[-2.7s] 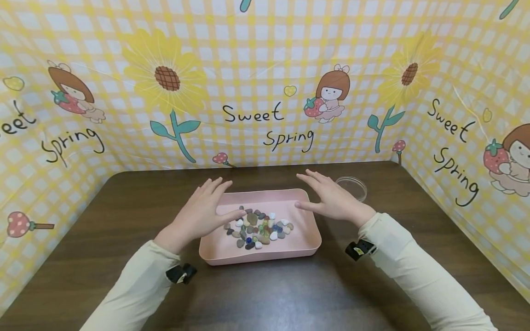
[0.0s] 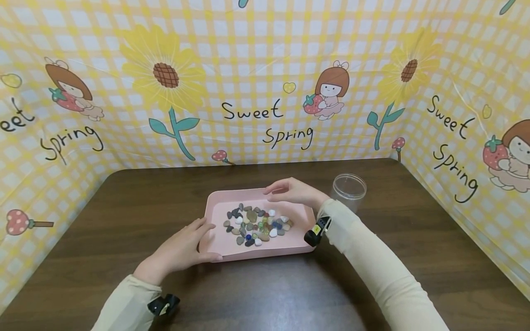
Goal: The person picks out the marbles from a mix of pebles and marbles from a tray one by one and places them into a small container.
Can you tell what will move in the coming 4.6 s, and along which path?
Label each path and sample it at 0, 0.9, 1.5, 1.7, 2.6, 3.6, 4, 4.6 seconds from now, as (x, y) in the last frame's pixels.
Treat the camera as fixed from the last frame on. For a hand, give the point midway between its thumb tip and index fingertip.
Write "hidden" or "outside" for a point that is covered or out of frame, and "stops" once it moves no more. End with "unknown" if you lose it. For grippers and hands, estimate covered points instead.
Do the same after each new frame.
pale green glass marble: (266, 215) (266, 215) (266, 215) (266, 215) (266, 216) (265, 209) (267, 205) (271, 201)
right hand: (258, 196) (254, 206) (258, 212) (258, 213) (258, 215) (257, 207) (258, 203) (263, 200)

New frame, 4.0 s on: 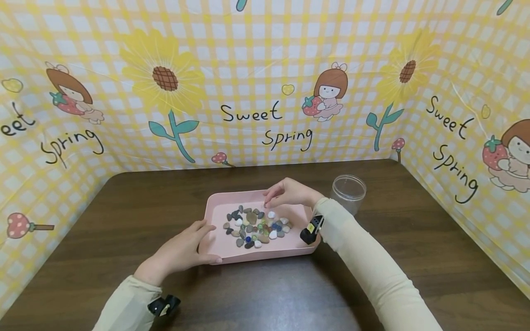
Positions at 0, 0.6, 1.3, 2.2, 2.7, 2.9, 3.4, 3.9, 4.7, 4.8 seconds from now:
pale green glass marble: (266, 207) (270, 202) (282, 199) (306, 191) (322, 186) (329, 184) (342, 180) (352, 177) stops
right hand: (258, 205) (262, 202) (274, 198) (298, 191) (314, 185) (320, 183) (332, 179) (342, 175) (345, 179) (345, 179)

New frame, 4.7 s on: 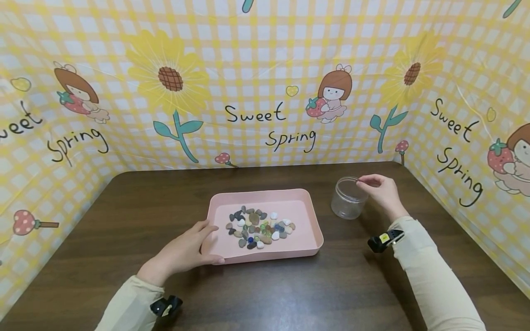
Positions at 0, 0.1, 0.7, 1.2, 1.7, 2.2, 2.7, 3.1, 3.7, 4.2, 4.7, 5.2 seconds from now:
right hand: (348, 181) (348, 181) (348, 177) (328, 170) (299, 176) (276, 189) (261, 198) (256, 207) (256, 219) (257, 223) (257, 222) (257, 214)

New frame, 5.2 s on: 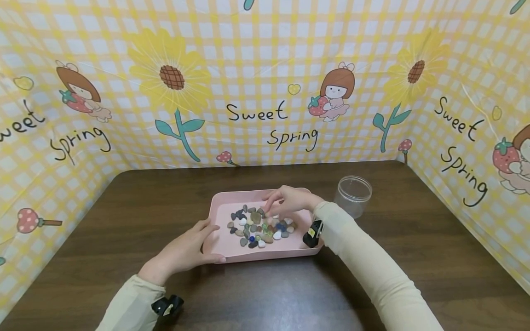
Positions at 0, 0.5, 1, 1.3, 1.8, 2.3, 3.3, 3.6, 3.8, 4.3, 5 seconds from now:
yellow glass marble: (267, 217) (269, 209) (277, 203) (282, 199) (299, 189) (319, 182) (348, 176) (353, 176) (355, 177) (355, 181) hidden
right hand: (259, 213) (261, 207) (268, 201) (274, 198) (290, 189) (311, 181) (339, 174) (343, 174) (346, 176) (347, 179) (346, 172)

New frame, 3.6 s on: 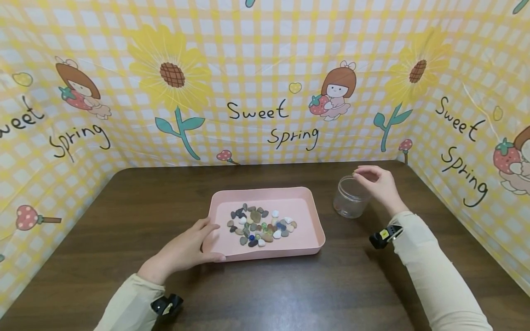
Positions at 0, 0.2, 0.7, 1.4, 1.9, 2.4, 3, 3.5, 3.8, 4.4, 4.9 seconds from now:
right hand: (344, 173) (347, 175) (347, 179) (346, 172) (324, 167) (296, 178) (277, 187) (270, 193) (268, 198) (268, 215) (271, 222)

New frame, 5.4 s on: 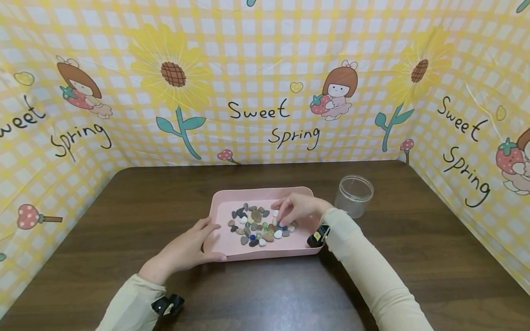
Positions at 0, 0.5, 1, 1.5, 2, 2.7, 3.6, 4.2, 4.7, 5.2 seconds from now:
light blue glass marble: (281, 226) (280, 225) (279, 220) (279, 212) (281, 206) (292, 199) (320, 186) (341, 180) (355, 177) (359, 178)
right hand: (271, 223) (270, 223) (270, 219) (270, 210) (273, 205) (284, 198) (312, 186) (332, 179) (345, 175) (350, 176)

